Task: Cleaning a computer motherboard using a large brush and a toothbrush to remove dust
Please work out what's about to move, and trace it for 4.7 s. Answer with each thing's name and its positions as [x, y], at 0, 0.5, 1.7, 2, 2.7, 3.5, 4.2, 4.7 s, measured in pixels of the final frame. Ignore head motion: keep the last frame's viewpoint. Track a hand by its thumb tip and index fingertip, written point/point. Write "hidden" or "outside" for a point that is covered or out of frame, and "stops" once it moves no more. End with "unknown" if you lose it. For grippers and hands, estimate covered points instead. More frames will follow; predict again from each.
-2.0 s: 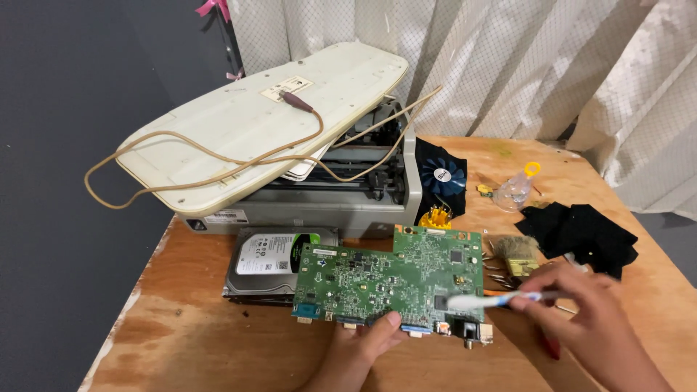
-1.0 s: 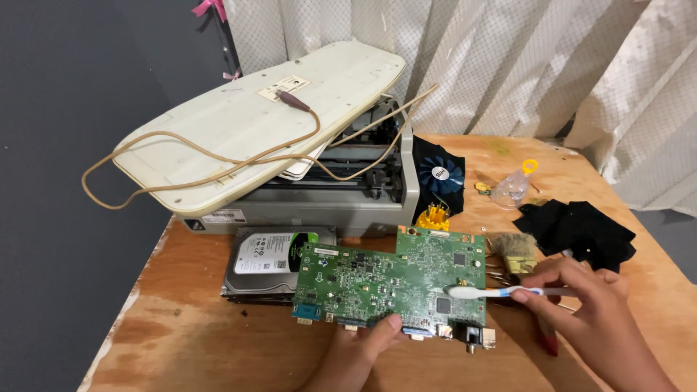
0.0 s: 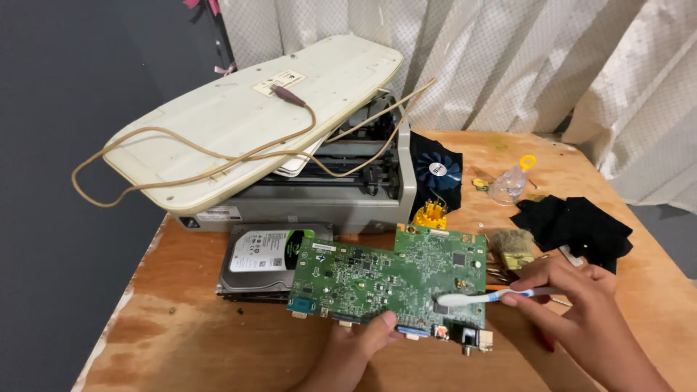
green circuit board: [393, 284] [392, 280] [400, 294] [402, 296] [395, 291] [411, 308] stops
blue and white toothbrush: [525, 293] [541, 283] [518, 298] [527, 293] [529, 286] [515, 301] [525, 289] [525, 291]
left hand: [389, 314]/[382, 291] [392, 312]/[385, 291] [401, 325]/[393, 302] [402, 328]/[395, 300] [400, 322]/[391, 299] [408, 336]/[396, 301] [405, 337]/[396, 306] [406, 340]/[402, 308]
right hand: [511, 303]/[519, 296] [531, 288]/[538, 287] [505, 306]/[513, 301] [516, 298]/[523, 292] [516, 295]/[524, 290] [503, 308]/[512, 302] [511, 299]/[519, 294] [507, 299]/[516, 296]

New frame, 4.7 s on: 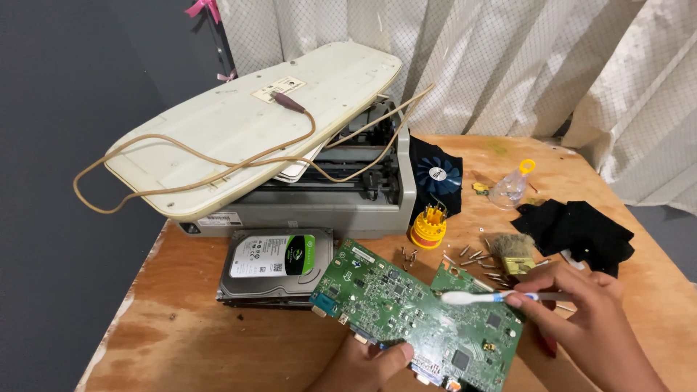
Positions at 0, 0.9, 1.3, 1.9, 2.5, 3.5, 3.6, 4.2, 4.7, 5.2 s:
green circuit board: [415, 317] [397, 302] [393, 294] [426, 309] [483, 306] [422, 252] [424, 253] [430, 261] stops
blue and white toothbrush: [527, 296] [532, 301] [531, 287] [553, 283] [613, 257] [512, 296] [514, 293] [506, 298] [477, 319] [483, 320]
left hand: [408, 346]/[404, 314] [395, 330]/[383, 327] [391, 325]/[390, 317] [415, 362]/[426, 313] [408, 339]/[417, 323] [398, 325]/[397, 299] [402, 328]/[403, 300] [409, 333]/[415, 302] stops
right hand: [509, 305]/[519, 301] [519, 307]/[524, 306] [528, 291]/[527, 295] [513, 296]/[510, 276] [591, 262]/[574, 248] [525, 321]/[523, 286] [526, 319]/[519, 283] [526, 319]/[506, 293] [499, 335]/[482, 315] [503, 337]/[483, 313]

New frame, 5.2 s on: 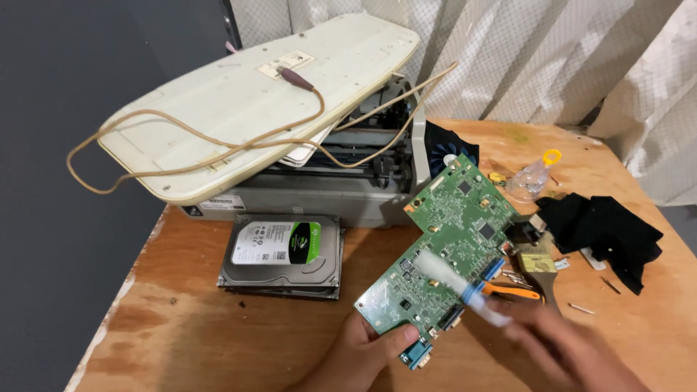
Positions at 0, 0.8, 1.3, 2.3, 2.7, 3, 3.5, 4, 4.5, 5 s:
green circuit board: [444, 255] [442, 254] [441, 265] [461, 279] [446, 254] [441, 240] [425, 230] [424, 230] [412, 222] [416, 225]
blue and white toothbrush: [492, 316] [488, 312] [489, 318] [510, 317] [487, 321] [494, 317] [491, 329] [491, 329] [494, 330] [504, 308]
left hand: [415, 328]/[422, 298] [412, 327]/[419, 296] [411, 325]/[420, 305] [412, 334]/[416, 308] [409, 330]/[415, 309] [402, 320]/[410, 296] [394, 308]/[402, 285] [393, 305]/[401, 287] [385, 297]/[396, 281] [387, 300]/[398, 280]
right hand: [513, 335]/[494, 308] [507, 339]/[487, 310] [506, 338]/[486, 314] [531, 337]/[515, 325] [518, 342]/[508, 333] [520, 337]/[501, 318] [512, 343]/[501, 332] [515, 344]/[494, 325] [511, 346]/[504, 337] [521, 336]/[511, 323]

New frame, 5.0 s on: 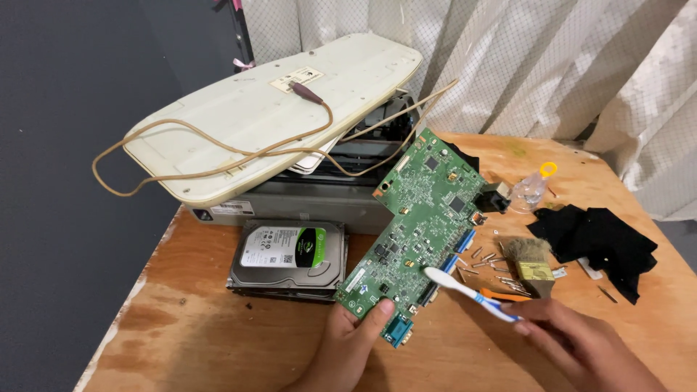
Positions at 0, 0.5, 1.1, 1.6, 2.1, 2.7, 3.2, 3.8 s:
green circuit board: [418, 231] [424, 236] [429, 239] [430, 243] [433, 244] [425, 237] [430, 241] [478, 269]
blue and white toothbrush: [503, 314] [487, 336] [484, 327] [481, 335] [519, 296] [563, 280] [549, 303] [562, 318]
left hand: [390, 302]/[400, 284] [394, 305]/[402, 288] [398, 311]/[406, 296] [399, 311]/[407, 289] [397, 314]/[396, 300] [391, 307]/[402, 289] [394, 312]/[402, 291] [451, 364]/[450, 302]
right hand: [520, 341]/[510, 329] [507, 348]/[496, 338] [499, 346]/[491, 336] [502, 347]/[488, 331] [540, 316]/[528, 291] [572, 292]/[572, 296] [548, 292]/[545, 279] [464, 329]/[469, 299]

